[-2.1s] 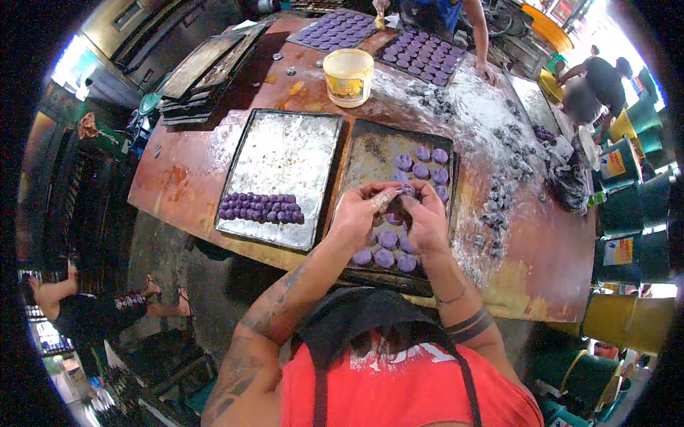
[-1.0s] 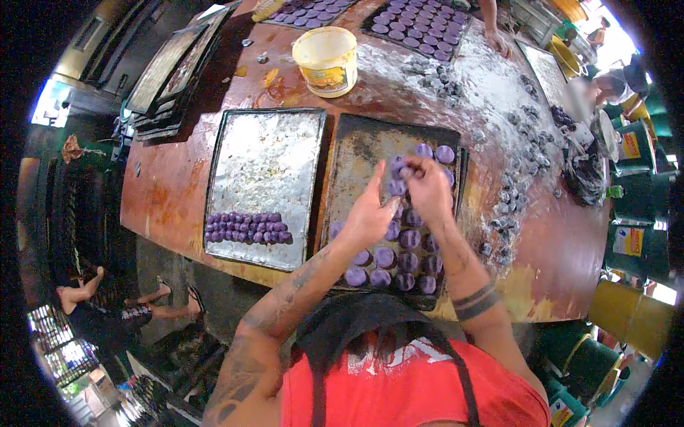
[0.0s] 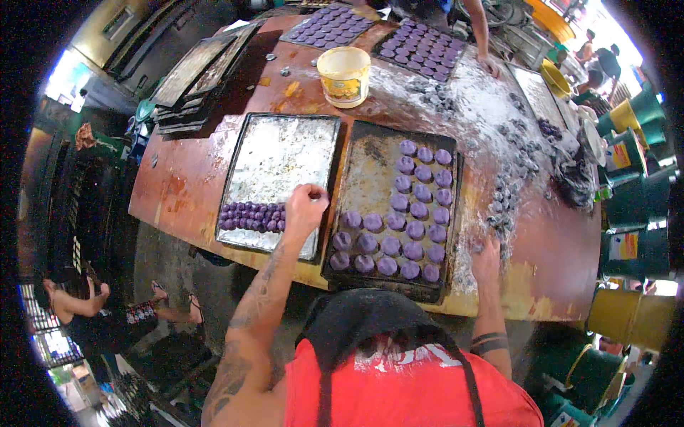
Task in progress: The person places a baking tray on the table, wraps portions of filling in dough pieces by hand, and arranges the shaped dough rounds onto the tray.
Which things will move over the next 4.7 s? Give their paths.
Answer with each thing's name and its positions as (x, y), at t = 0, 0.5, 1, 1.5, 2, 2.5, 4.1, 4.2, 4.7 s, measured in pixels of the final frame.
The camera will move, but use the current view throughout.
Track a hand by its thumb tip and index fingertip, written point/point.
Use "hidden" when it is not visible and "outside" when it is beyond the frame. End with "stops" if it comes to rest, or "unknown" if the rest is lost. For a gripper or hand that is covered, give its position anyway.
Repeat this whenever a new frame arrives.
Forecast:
purple dough piece: (315, 195) (380, 210) (405, 207) (387, 196) (381, 230) (378, 201) hidden hidden (375, 198)
dark floured filling portion: (492, 234) (397, 216) (410, 207) hidden hidden hidden hidden hidden hidden
left hand: (319, 199)/(320, 194) (382, 214)/(383, 200) (399, 212)/(401, 200) (386, 201)/(387, 190) (380, 235)/(380, 231) (355, 244)/(354, 233) (393, 209)/(391, 198) (389, 214)/(387, 202) (399, 225)/(401, 217)
right hand: (474, 247)/(478, 234) (404, 224)/(404, 209) (402, 219)/(402, 204) (399, 220)/(399, 197) (375, 248)/(387, 235) (367, 216)/(376, 191) (399, 214)/(401, 199) (406, 208)/(408, 197) (380, 230)/(393, 212)

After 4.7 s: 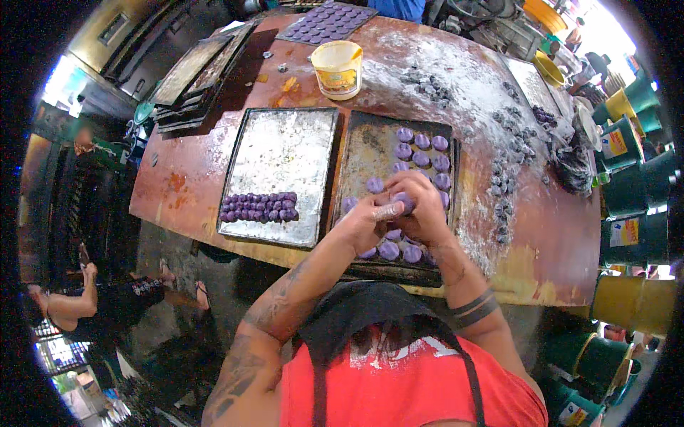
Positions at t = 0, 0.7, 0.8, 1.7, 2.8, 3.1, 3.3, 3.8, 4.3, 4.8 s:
silver baking tray: (278, 175) (278, 175) (293, 175) stops
purple dough piece: (402, 203) (352, 184) (361, 185) (356, 186) stops
purple dough piece: hidden hidden hidden (306, 207) (405, 177) (384, 187) (396, 200) (387, 166) (380, 167) (380, 167)
purple dough piece: hidden hidden hidden hidden hidden hidden hidden hidden (301, 200) (377, 190)
dark floured filling portion: hidden hidden hidden (496, 192) (412, 182) hidden hidden hidden hidden hidden
left hand: (401, 206)/(403, 199) (246, 187)/(242, 174) (241, 182)/(236, 175) (306, 215)/(308, 210) (402, 196)/(398, 178) (383, 186)/(377, 175) (398, 207)/(401, 195) (366, 196)/(351, 173) (303, 200)/(296, 196) (380, 194)/(380, 180)
right hand: (383, 211)/(395, 193) (358, 194)/(361, 170) (357, 210)/(364, 181) (493, 196)/(500, 189) (412, 185)/(413, 174) (389, 202)/(390, 177) (377, 210)/(386, 195) (386, 168)/(389, 161) (430, 168)/(435, 156) (414, 208)/(413, 190)

